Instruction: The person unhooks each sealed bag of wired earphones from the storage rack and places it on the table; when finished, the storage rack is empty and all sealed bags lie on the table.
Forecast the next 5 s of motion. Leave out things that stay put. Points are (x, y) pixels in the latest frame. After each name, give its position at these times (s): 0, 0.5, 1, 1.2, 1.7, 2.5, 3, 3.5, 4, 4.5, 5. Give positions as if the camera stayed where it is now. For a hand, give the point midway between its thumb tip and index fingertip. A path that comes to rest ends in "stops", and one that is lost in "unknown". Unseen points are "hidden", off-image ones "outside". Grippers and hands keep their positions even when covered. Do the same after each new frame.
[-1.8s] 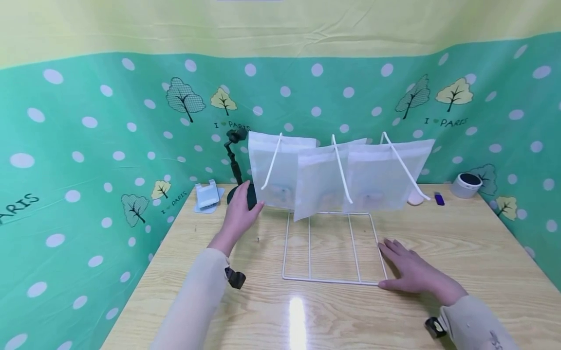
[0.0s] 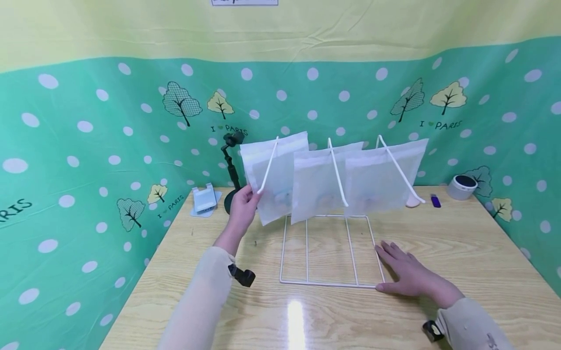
white sealed earphone bag: (279, 178) (276, 181) (275, 187) (273, 191) (268, 203) (261, 227) (234, 222) (197, 215) (232, 246) (246, 253) (250, 254)
left hand: (258, 189) (256, 194) (255, 202) (252, 205) (246, 216) (229, 242) (196, 236) (165, 233) (203, 241) (219, 242) (222, 244)

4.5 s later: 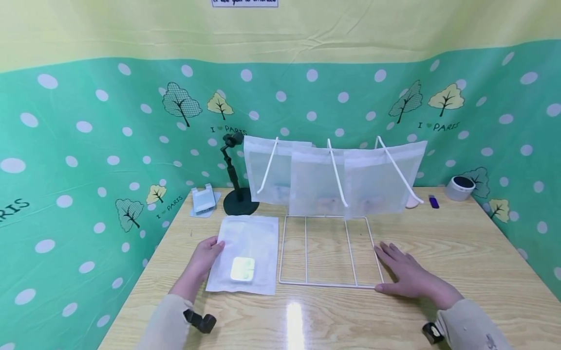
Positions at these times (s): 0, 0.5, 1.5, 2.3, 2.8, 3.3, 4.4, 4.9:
white sealed earphone bag: (245, 254) (251, 254) (264, 258) stops
left hand: (219, 243) (221, 245) (243, 198) (253, 173) (258, 179) (261, 190) (257, 192) (255, 196)

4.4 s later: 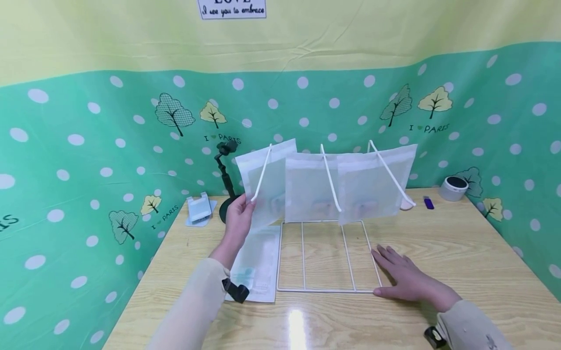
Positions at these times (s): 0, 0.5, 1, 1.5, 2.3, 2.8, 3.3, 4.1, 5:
white sealed earphone bag: (267, 185) (266, 187) (265, 194) (262, 203) (256, 227) (241, 234) (181, 226) (172, 261) (185, 268)
left hand: (251, 198) (249, 203) (248, 210) (242, 221) (229, 246) (204, 251) (143, 238) (142, 257) (155, 261)

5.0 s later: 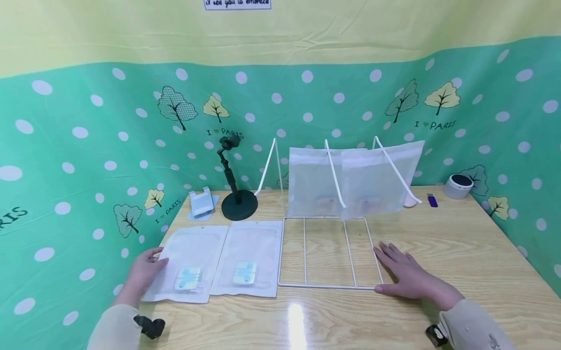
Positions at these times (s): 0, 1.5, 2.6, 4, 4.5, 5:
white sealed earphone bag: (380, 180) (380, 180) (380, 180) (379, 180) (379, 186) (388, 197)
left hand: (157, 255) (275, 257) (284, 270) stops

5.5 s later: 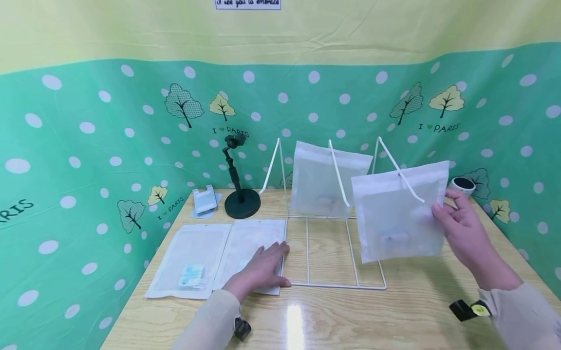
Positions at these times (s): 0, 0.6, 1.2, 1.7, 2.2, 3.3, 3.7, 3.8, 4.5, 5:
white sealed earphone bag: (401, 213) (413, 235) (433, 247) (447, 250) (430, 255) (406, 261) stops
right hand: (436, 200) (452, 222) (485, 231) (496, 242) (464, 240) (442, 251) (433, 240) (426, 235) (382, 203) (359, 189)

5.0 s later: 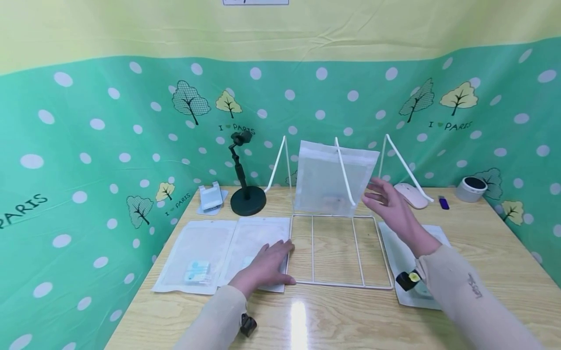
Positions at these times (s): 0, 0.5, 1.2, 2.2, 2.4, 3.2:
white sealed earphone bag: (333, 180) (334, 179) (336, 188) (346, 215) (348, 222) (356, 249)
right hand: (366, 188) (358, 180) (361, 188) (375, 205) (379, 211) (395, 234)

